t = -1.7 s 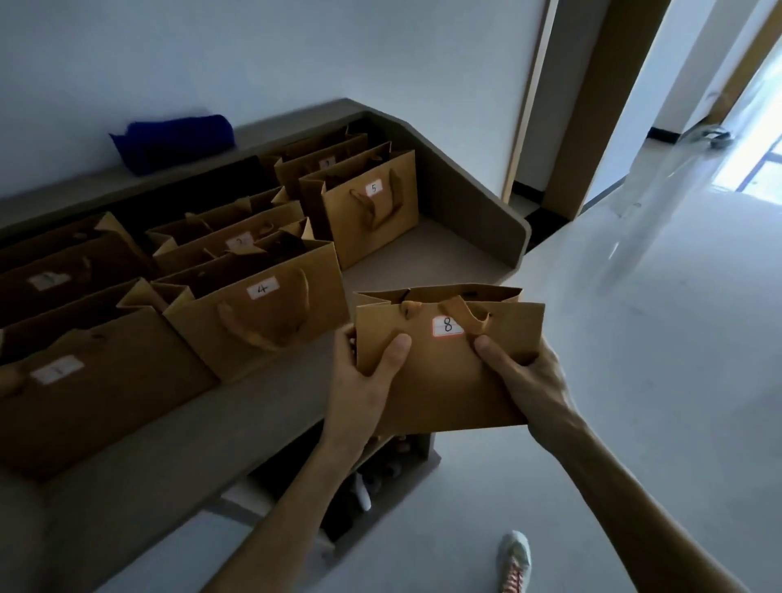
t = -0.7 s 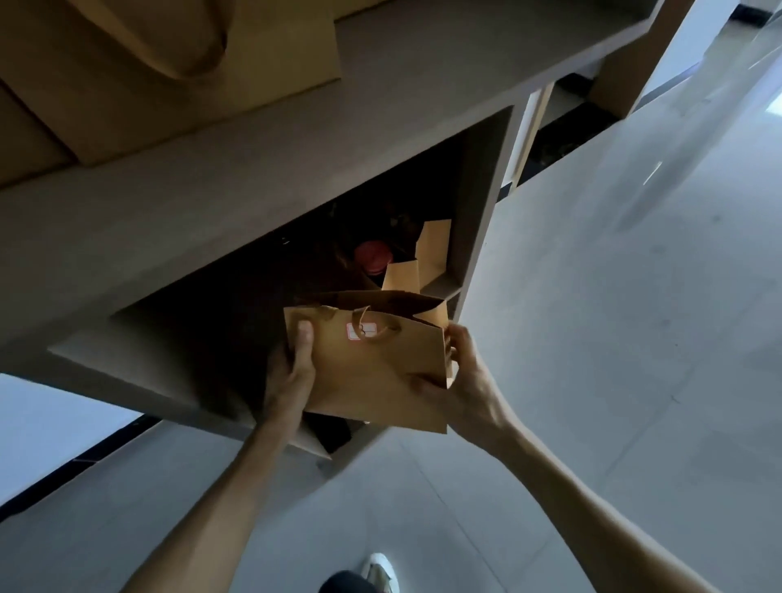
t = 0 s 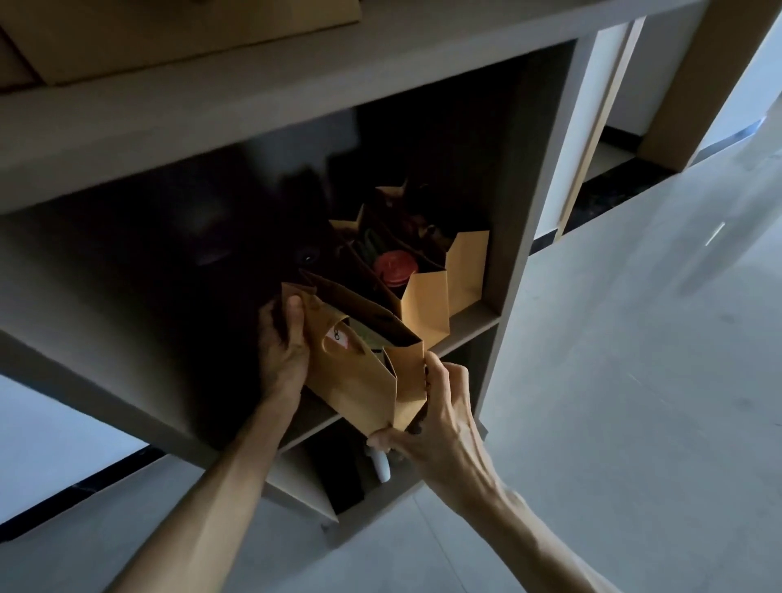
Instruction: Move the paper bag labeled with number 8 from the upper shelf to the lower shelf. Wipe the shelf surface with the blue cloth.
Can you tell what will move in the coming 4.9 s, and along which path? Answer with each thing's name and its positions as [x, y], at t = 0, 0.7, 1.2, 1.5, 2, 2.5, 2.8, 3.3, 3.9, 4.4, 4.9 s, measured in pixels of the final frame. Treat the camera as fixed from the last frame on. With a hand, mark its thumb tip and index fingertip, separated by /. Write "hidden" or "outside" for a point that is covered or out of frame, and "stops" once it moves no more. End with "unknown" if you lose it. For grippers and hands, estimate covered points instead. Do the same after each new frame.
brown paper bag labeled 8: [360, 357] [333, 316] [329, 306] [302, 177] [302, 177] [302, 177] hidden hidden hidden hidden hidden
left hand: [294, 296]/[284, 297] [305, 309]/[294, 294] [275, 281]/[279, 281] [283, 294]/[287, 276] unknown
right hand: [368, 435]/[420, 350] [347, 393]/[365, 370] [344, 384]/[358, 365] [361, 325]/[369, 344] unknown

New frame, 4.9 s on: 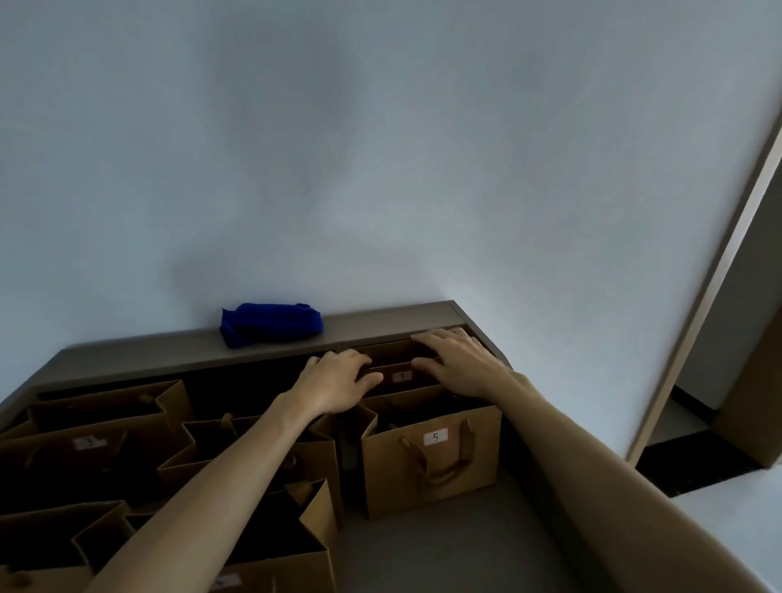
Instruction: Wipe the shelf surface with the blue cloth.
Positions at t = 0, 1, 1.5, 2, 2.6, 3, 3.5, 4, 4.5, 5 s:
brown paper bag labeled 5: [430, 455] [430, 455] [430, 455] [430, 455] [430, 455] [430, 455] [420, 455] [414, 451] [319, 494] [263, 494]
brown paper bag labeled 2: [238, 451] [238, 451] [238, 451] [197, 465] [51, 491] [28, 484] stops
brown paper bag labeled 4: [250, 556] [250, 556] [250, 556] [250, 556] [250, 556] [250, 556] [234, 576] [250, 453] [241, 427] [243, 394]
left hand: [382, 373]/[374, 359] [359, 377]/[362, 365] [249, 456]/[265, 438] [166, 454]/[182, 443] [5, 503]/[28, 489] [200, 494]/[219, 471] [245, 498]/[263, 499] [247, 399]/[267, 399] [254, 379]/[268, 367] [229, 409]/[244, 394]
right hand: [414, 359]/[414, 335] [400, 381]/[403, 363] [319, 439]/[311, 419] [244, 438]/[240, 432] [102, 481]/[110, 469] [270, 412]/[263, 408] [398, 444]/[395, 434] [379, 439]/[373, 436] [282, 489]/[272, 483] [314, 399]/[311, 390]

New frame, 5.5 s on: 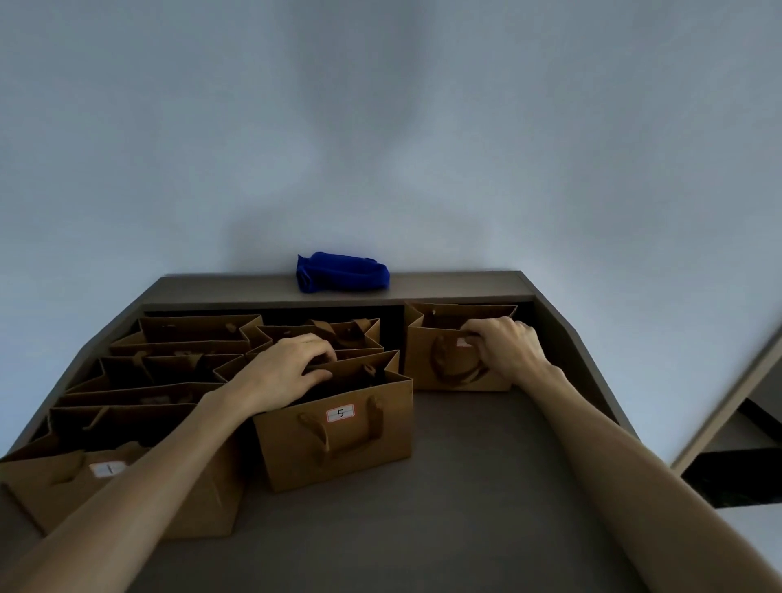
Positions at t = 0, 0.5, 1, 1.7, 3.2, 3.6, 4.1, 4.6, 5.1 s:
brown paper bag labeled 5: [335, 424] [330, 403] [329, 375] [337, 370] stops
brown paper bag labeled 7: [461, 350] [483, 434] [314, 461] stops
blue cloth: [342, 273] [342, 273] [342, 273] [333, 271] [465, 508] [445, 398] [447, 439] [441, 374] [470, 363]
left hand: [330, 373]/[340, 361] [325, 349]/[336, 339] [322, 343]/[334, 336] [314, 378]/[326, 350] [375, 365]/[377, 353] [372, 363]/[378, 352] [373, 361]/[375, 358] stops
right hand: [463, 333]/[461, 332] [478, 408]/[472, 401] [318, 445]/[311, 440] [328, 265]/[331, 238] [455, 502]/[447, 466] [427, 394]/[433, 369] [428, 440]/[434, 405] [401, 370]/[406, 344] [464, 362]/[468, 344]

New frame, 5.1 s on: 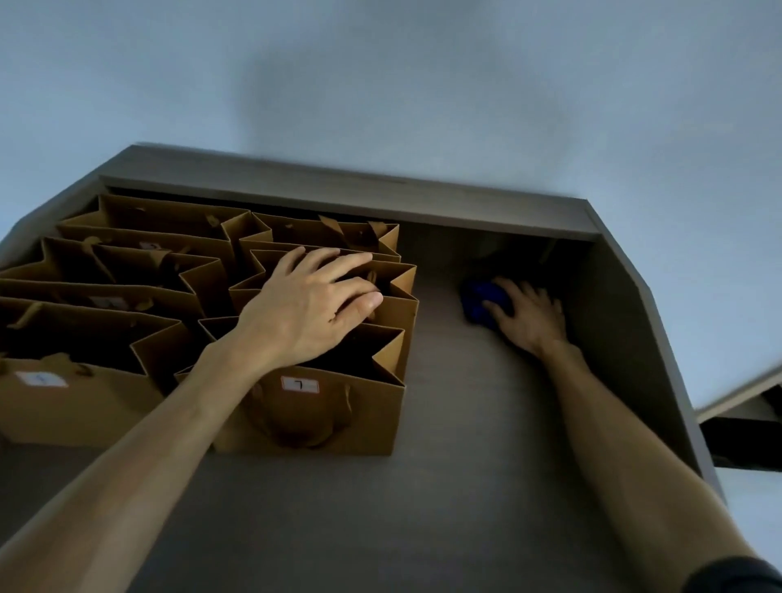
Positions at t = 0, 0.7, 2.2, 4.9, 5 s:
brown paper bag labeled 4: [324, 238] [324, 238] [324, 238] [541, 278] [530, 279]
blue cloth: [495, 303] [471, 558] [285, 538] hidden [291, 526]
left hand: [375, 292]/[377, 289] [374, 294]/[375, 289] [338, 344]/[352, 301] [538, 262]/[548, 262] [503, 254]/[516, 251]
right hand: [490, 302]/[497, 282] [454, 564]/[462, 512] [241, 579]/[238, 505] unknown

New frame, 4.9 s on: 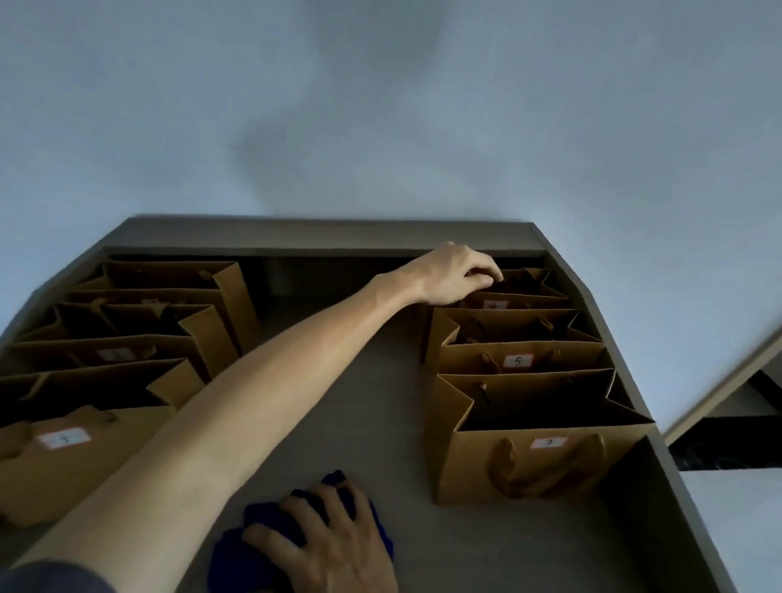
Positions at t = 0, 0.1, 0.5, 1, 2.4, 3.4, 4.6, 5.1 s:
brown paper bag labeled 2: [128, 339] [128, 339] [128, 339] [128, 339] [128, 339] [128, 339] [132, 343] [288, 350]
brown paper bag labeled 3: [165, 287] [165, 287] [165, 287] [165, 287] [165, 287] [165, 287] [164, 278] [295, 265]
blue cloth: hidden [292, 544] [288, 549] [271, 487] [303, 319] [294, 484] [162, 579] [180, 554]
left hand: [488, 278]/[499, 277] [455, 274]/[467, 270] [202, 297]/[217, 282] [199, 308]/[212, 283] [197, 303]/[213, 282] [200, 306]/[214, 283] [185, 307]/[210, 300] [330, 282]/[355, 274]

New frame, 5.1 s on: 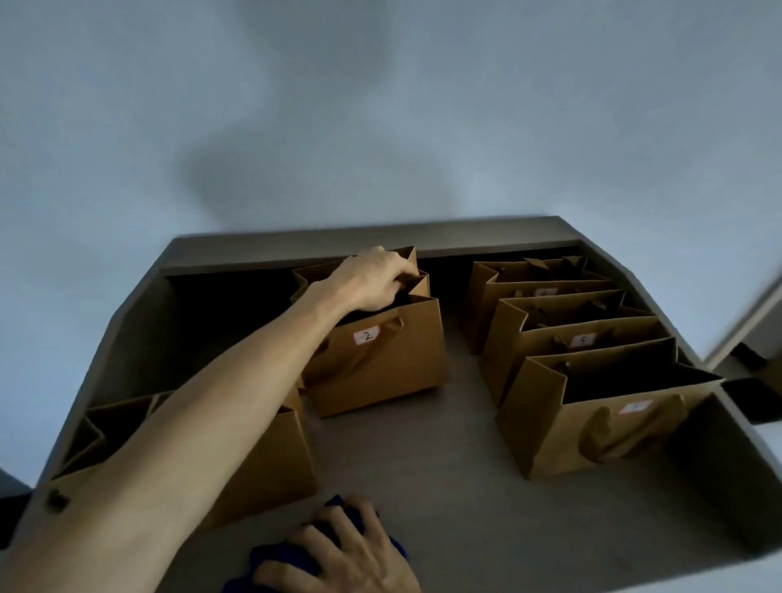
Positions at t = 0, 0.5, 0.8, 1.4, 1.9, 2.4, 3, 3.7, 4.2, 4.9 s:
brown paper bag labeled 2: [373, 352] [421, 352] stops
brown paper bag labeled 3: [357, 271] [403, 271] [407, 275] stops
brown paper bag labeled 1: [202, 462] [202, 462] [202, 462] [225, 466] [277, 437] [349, 407] [451, 404] stops
blue cloth: [312, 556] [305, 560] [300, 583] [300, 582] [308, 562] [308, 561] [305, 561] [264, 523] [284, 407] [206, 549]
left hand: [400, 284]/[420, 275] [448, 291]/[457, 274] [340, 314]/[354, 306] [285, 368]/[297, 368] [365, 356]/[376, 350] [356, 337]/[370, 332] [437, 342]/[450, 326] [267, 509]/[271, 472] [315, 411]/[300, 375] [213, 565]/[217, 520]
right hand: outside/[241, 572] outside outside/[252, 576] outside/[254, 559] outside/[249, 557] [278, 586]/outside outside [333, 528]/[326, 515] [342, 521]/[342, 514] [348, 520]/[346, 510]

